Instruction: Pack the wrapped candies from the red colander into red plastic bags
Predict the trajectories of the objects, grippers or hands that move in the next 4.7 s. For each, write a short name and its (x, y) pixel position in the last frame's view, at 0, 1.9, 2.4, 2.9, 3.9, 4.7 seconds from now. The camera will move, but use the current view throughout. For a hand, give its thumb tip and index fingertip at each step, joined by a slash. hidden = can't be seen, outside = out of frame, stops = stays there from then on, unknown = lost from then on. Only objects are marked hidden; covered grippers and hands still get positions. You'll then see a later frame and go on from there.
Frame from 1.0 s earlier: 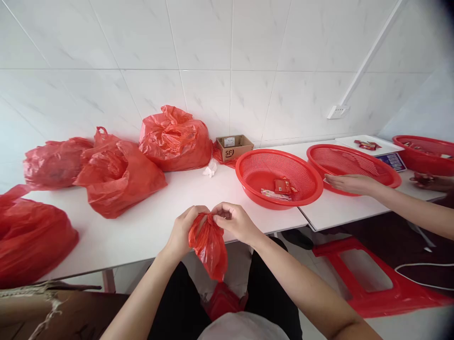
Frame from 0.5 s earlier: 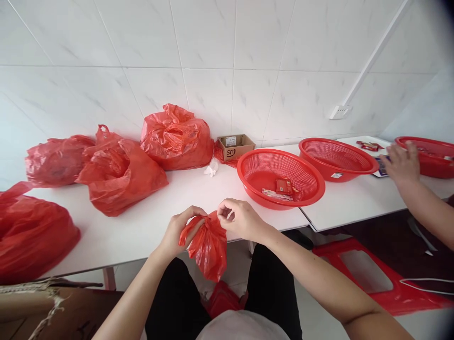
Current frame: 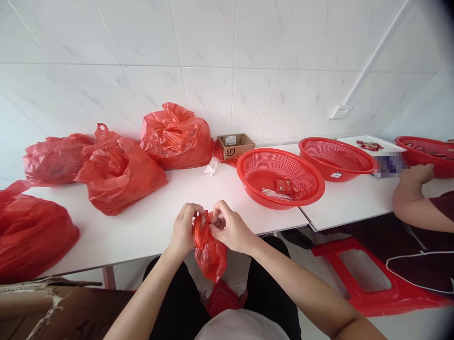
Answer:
small knotted red plastic bag: (209, 247) hidden hidden outside hidden hidden
thin red plastic bag: hidden hidden hidden outside (18, 122) (204, 217)
right hand: (210, 228)/(216, 220) (225, 225)/(225, 229) (231, 226)/(232, 228) (231, 226)/(231, 227) (232, 225)/(230, 228) (221, 227)/(216, 232)

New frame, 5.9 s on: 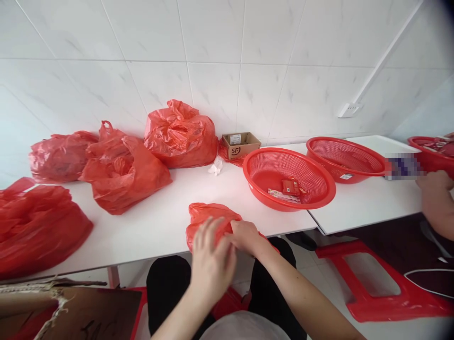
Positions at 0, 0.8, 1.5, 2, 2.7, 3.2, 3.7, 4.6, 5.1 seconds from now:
thin red plastic bag: (211, 219) (222, 228) (243, 236) (240, 222) (228, 221) (228, 223) (213, 223) (225, 221) (222, 221)
square red candy packet: (290, 187) (290, 187) (287, 187) (224, 218) (228, 213) stops
long pink and white candy packet: (284, 196) (284, 196) (284, 196) (284, 196) (284, 196) (272, 170) (217, 221) stops
small red wrapped candy: hidden hidden hidden (307, 190) (307, 190) (307, 190) (307, 190) (291, 172) hidden
left hand: (221, 244)/(229, 236) (182, 237)/(201, 229) (202, 239)/(208, 217) (215, 235)/(210, 206) (202, 231)/(196, 209) (193, 228)/(185, 221) (184, 224)/(180, 217) (194, 231)/(183, 219) (192, 232)/(180, 221)
right hand: (228, 233)/(231, 233) (248, 232)/(248, 214) (283, 195)/(282, 190) (234, 217)/(220, 211) (268, 187)/(261, 179) (269, 176)/(265, 175) (228, 209)/(219, 204) (285, 181)/(285, 178) (270, 180)/(270, 178)

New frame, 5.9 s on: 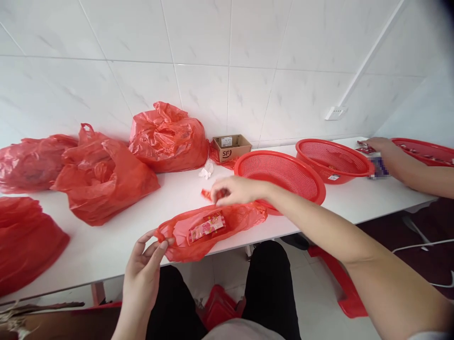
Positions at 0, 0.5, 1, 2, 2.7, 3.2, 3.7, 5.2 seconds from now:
thin red plastic bag: (207, 231) (201, 234) (206, 234) (203, 237) (197, 240) hidden hidden (195, 231)
small red wrapped candy: (206, 195) (193, 235) (193, 235) (193, 235) hidden hidden hidden hidden
left hand: (166, 241)/(158, 232) (167, 246)/(156, 230) (170, 247)/(161, 232) (170, 254)/(159, 240) (103, 178)/(95, 177) unknown
right hand: (220, 203)/(217, 204) (222, 194)/(215, 191) (265, 210)/(260, 207) (225, 208)/(227, 200) (238, 159)/(235, 148) (264, 227)/(258, 203) (264, 217)/(260, 200) (199, 192)/(197, 181)

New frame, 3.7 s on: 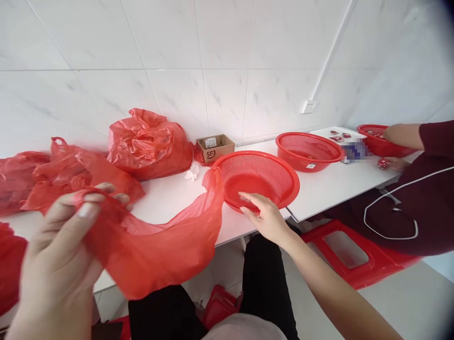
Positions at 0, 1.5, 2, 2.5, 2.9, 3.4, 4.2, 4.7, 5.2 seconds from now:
thin red plastic bag: hidden (183, 225) (186, 236) (189, 232) (191, 218) (192, 259) (192, 240) (193, 253) (179, 251)
right hand: (243, 209)/(239, 194) (172, 192)/(170, 182) (172, 186)/(164, 182) (178, 180)/(186, 192) (180, 169)/(187, 180) (158, 202)/(158, 202) (178, 226)/(178, 219) (189, 233)/(183, 232) (181, 228)/(179, 230)

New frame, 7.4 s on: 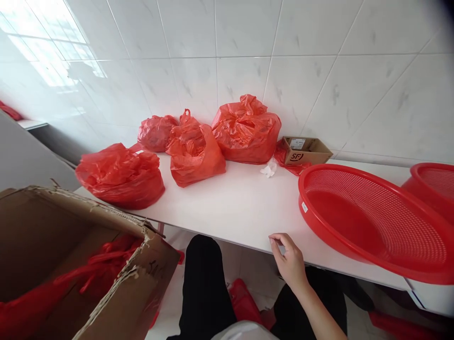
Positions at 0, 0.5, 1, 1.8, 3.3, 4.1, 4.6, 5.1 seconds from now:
red plastic colander: (436, 191) (436, 191) outside outside (349, 199) stops
right hand: (273, 241)/(271, 241) (338, 246)/(327, 237) outside outside outside/(451, 287) outside/(446, 294) (401, 305)/(402, 306) (345, 285)/(343, 283)

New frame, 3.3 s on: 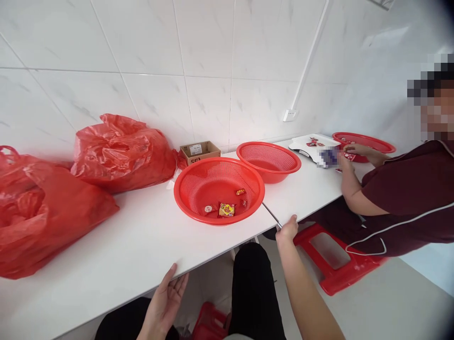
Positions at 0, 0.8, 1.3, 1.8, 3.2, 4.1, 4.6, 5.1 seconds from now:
thin red plastic bag: hidden hidden hidden hidden (165, 246) (180, 258) (176, 272) (187, 291)
left hand: (178, 267)/(174, 259) (179, 267)/(177, 261) (41, 226)/(50, 218) unknown
right hand: (296, 213)/(291, 209) (293, 215)/(292, 214) (278, 238)/(281, 238) (251, 251)/(254, 248) (184, 274)/(174, 269) (222, 269)/(207, 233) (236, 285)/(213, 246) (217, 282)/(199, 269)

